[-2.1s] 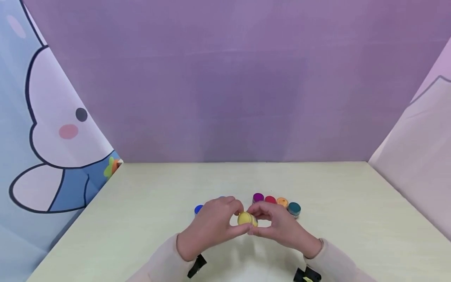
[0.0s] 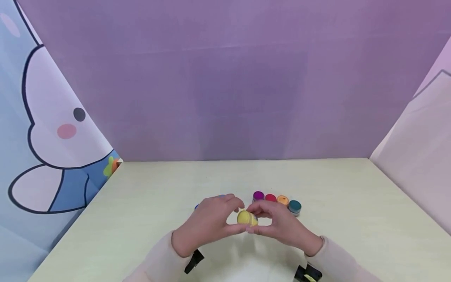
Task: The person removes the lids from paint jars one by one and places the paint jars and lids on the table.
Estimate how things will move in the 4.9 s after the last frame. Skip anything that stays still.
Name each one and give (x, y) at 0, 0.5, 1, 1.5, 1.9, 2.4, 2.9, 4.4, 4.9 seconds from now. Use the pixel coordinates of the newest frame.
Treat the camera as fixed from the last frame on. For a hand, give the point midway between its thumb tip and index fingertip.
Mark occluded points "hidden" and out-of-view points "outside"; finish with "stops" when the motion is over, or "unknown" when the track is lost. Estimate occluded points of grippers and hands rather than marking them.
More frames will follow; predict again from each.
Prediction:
yellow paint jar: (252, 220) (252, 225) (252, 224) (252, 223) (251, 228) (252, 226) (252, 226) (253, 214) (253, 211)
yellow jar lid: (244, 218) (245, 223) (244, 222) (244, 220) (244, 225) (244, 223) (246, 222) (233, 211) (223, 228)
left hand: (245, 221) (243, 227) (244, 224) (246, 223) (245, 228) (246, 226) (246, 226) (232, 213) (223, 231)
right hand: (247, 223) (248, 224) (246, 225) (247, 224) (248, 226) (247, 227) (248, 226) (251, 217) (252, 215)

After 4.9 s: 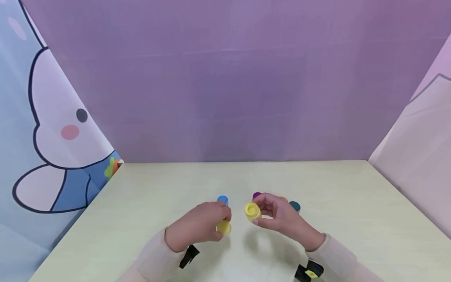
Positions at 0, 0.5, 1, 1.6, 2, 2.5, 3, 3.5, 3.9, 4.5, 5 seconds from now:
yellow paint jar: (253, 211) (255, 208) (255, 207) (254, 207) (253, 210) (251, 215) (253, 220) (253, 223) (251, 226) (240, 220) (220, 212)
yellow jar lid: (223, 228) (227, 244) (229, 252) stops
left hand: (223, 231) (224, 248) (226, 255) (223, 236) (229, 214) (240, 213) (249, 220) (251, 222) (250, 225) (235, 220) (217, 213)

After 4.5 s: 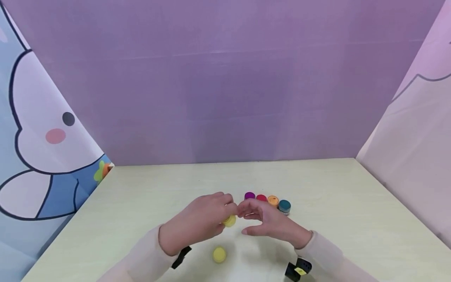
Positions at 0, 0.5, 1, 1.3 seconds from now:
yellow paint jar: (230, 221) (210, 213) (201, 203) (202, 200)
left hand: (225, 221) (207, 215) (200, 205) (202, 200)

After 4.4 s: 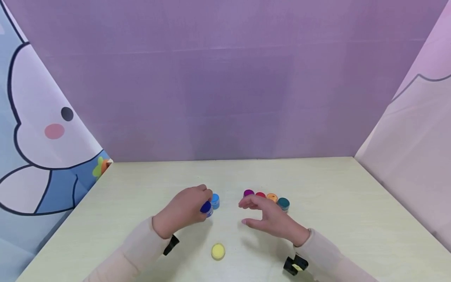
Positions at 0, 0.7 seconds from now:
dark blue paint jar: (206, 208) (237, 215)
left hand: (206, 210) (235, 216)

